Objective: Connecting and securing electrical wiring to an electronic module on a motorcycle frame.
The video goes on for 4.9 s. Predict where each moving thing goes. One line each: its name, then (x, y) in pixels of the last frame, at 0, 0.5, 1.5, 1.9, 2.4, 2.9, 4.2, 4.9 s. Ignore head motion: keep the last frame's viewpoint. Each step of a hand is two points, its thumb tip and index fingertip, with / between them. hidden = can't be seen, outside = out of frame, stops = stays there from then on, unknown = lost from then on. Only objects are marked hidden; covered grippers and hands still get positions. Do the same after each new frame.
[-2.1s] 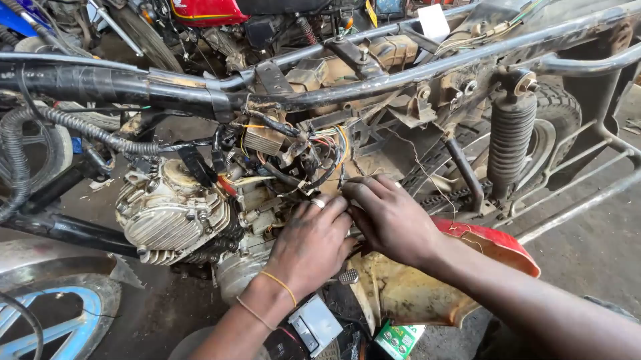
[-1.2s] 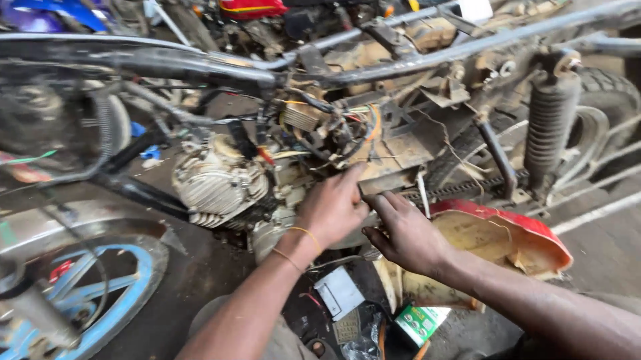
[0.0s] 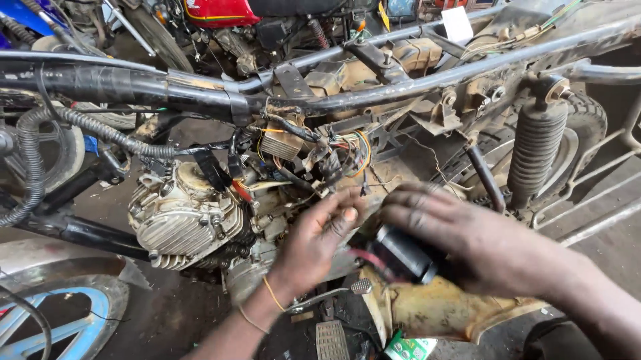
small black battery with red lead: (403, 256) (449, 184) (375, 175) (380, 172) (387, 167) (382, 167) (398, 169) (371, 166)
left hand: (355, 214)/(367, 205) (376, 204)/(371, 161) (331, 219)/(344, 219) (354, 223)/(347, 202) (379, 228)/(353, 182) (379, 221)/(353, 181) (356, 159)/(344, 151) (372, 106)/(359, 111)
right hand: (420, 261)/(382, 207) (462, 206)/(441, 140) (405, 184)/(382, 140) (389, 192)/(387, 143) (392, 206)/(418, 138) (384, 183)/(401, 133) (398, 201)/(420, 147) (369, 191)/(382, 166)

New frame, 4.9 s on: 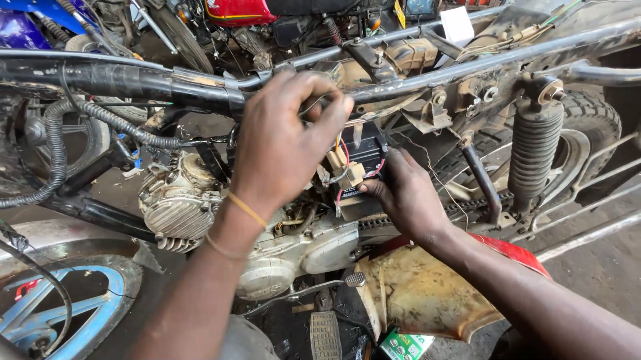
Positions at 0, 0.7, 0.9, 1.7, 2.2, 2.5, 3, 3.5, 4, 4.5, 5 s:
small black battery with red lead: (363, 160) (357, 174) stops
bundle of multicoloured wires with connectors: (334, 145) (310, 135) (311, 125) (326, 139) (335, 138) (337, 135) (325, 138) (325, 138) (326, 137) (332, 140) (331, 141)
left hand: (350, 101)/(340, 105) (279, 96)/(296, 94) (286, 109)/(300, 103) (295, 120)/(308, 122) (318, 126)/(326, 121) (315, 124)/(322, 121) (294, 131)/(293, 127) (289, 130)/(290, 138) (317, 125)/(295, 138) (320, 137)/(324, 120) (319, 128)/(321, 120)
right hand: (359, 184)/(374, 161) (330, 89)/(324, 74) (342, 129)/(334, 109) (343, 134)/(347, 129) (332, 134)/(330, 123) (350, 100)/(358, 115) (342, 114)/(344, 123) (342, 110)/(344, 118) (338, 109)/(328, 103) (334, 123)/(332, 118) (337, 139)/(341, 135)

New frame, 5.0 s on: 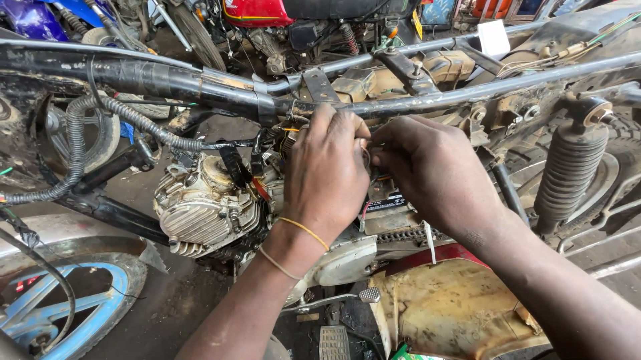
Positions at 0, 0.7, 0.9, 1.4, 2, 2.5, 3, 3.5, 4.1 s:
left hand: (357, 145)/(361, 137) (343, 144)/(364, 140) (353, 141)/(360, 140) (349, 152)/(361, 144) (356, 152)/(360, 143) (353, 149)/(358, 142) (345, 155)/(355, 143) (350, 152)/(354, 144) (344, 159)/(355, 146)
right hand: (377, 158)/(382, 155) (374, 153)/(374, 148) (375, 150)/(372, 148) (375, 154)/(380, 155) (375, 126)/(371, 125) (383, 133)/(378, 132) (371, 126)/(373, 129) (381, 134)/(365, 137) (386, 129)/(370, 137)

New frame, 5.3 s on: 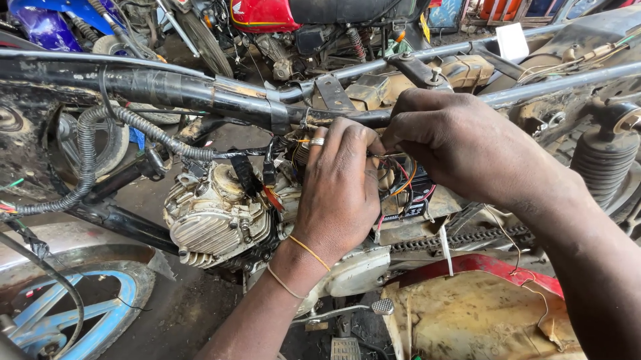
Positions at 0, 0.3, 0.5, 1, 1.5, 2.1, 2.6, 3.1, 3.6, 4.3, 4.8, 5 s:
left hand: (359, 174)/(374, 156) (368, 167)/(370, 151) (365, 172)/(368, 162) (381, 170)/(377, 171) (379, 170)/(372, 164) (379, 166)/(371, 164) (370, 165)/(369, 163) (383, 144)/(378, 144) (366, 151)/(367, 150) (388, 151)/(382, 151) (384, 147)/(379, 154) (381, 143)/(386, 155)
right hand: (394, 142)/(386, 148) (390, 146)/(378, 149) (387, 145)/(384, 144) (392, 146)/(382, 138) (392, 155)/(379, 135) (400, 149)/(387, 129) (401, 145)/(391, 129) (408, 165)/(401, 148) (399, 157)/(406, 125) (392, 150)/(396, 122) (410, 154)/(407, 97) (408, 150)/(437, 107)

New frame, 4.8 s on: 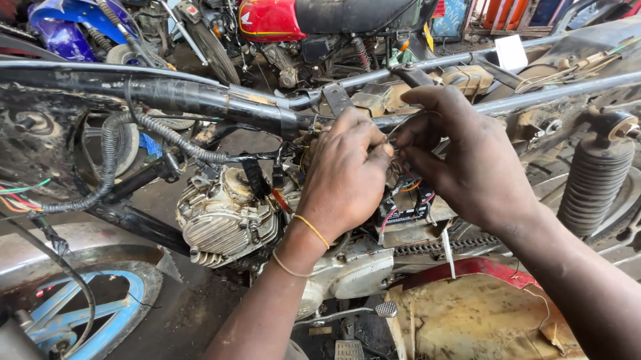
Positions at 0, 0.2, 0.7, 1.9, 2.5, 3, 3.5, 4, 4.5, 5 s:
bundle of multicoloured wires with connectors: (400, 170) (398, 167) (388, 168) (385, 175) (386, 173) (381, 172) (384, 171) (395, 180) stops
left hand: (385, 149)/(380, 156) (382, 145)/(387, 157) (377, 141)/(378, 164) (372, 163)/(377, 158) (377, 155)/(380, 148) (375, 155)/(378, 145) (377, 173)/(379, 144) (388, 185)/(387, 169) (389, 177)/(392, 170) (395, 181)/(379, 147)
right hand: (409, 155)/(406, 102) (407, 152)/(434, 112) (399, 161)/(418, 95) (401, 173)/(402, 172) (392, 177)/(392, 176) (393, 181)/(390, 172) (388, 157)/(399, 163) (403, 171)/(398, 172) (392, 168)/(400, 173) (393, 168)/(399, 171)

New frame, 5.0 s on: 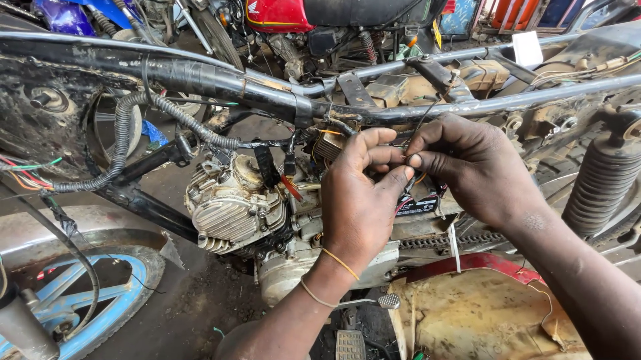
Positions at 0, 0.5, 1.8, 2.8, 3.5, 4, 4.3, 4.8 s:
bundle of multicoloured wires with connectors: (409, 168) (414, 168) (423, 169) (418, 166) (406, 170) (412, 172) (421, 169) (412, 169)
left hand: (410, 171)/(395, 136) (413, 165)/(388, 131) (413, 165)/(418, 130) (404, 166)/(401, 146) (409, 169)/(390, 145) (407, 171)/(390, 152) (412, 173)/(408, 159) (406, 174)/(393, 152)
right hand: (408, 158)/(414, 161) (417, 162)/(409, 147) (419, 167)/(444, 185) (419, 167)/(439, 199) (425, 164)/(434, 173) (425, 188)/(414, 191) (425, 170)/(447, 201) (441, 164)/(448, 182)

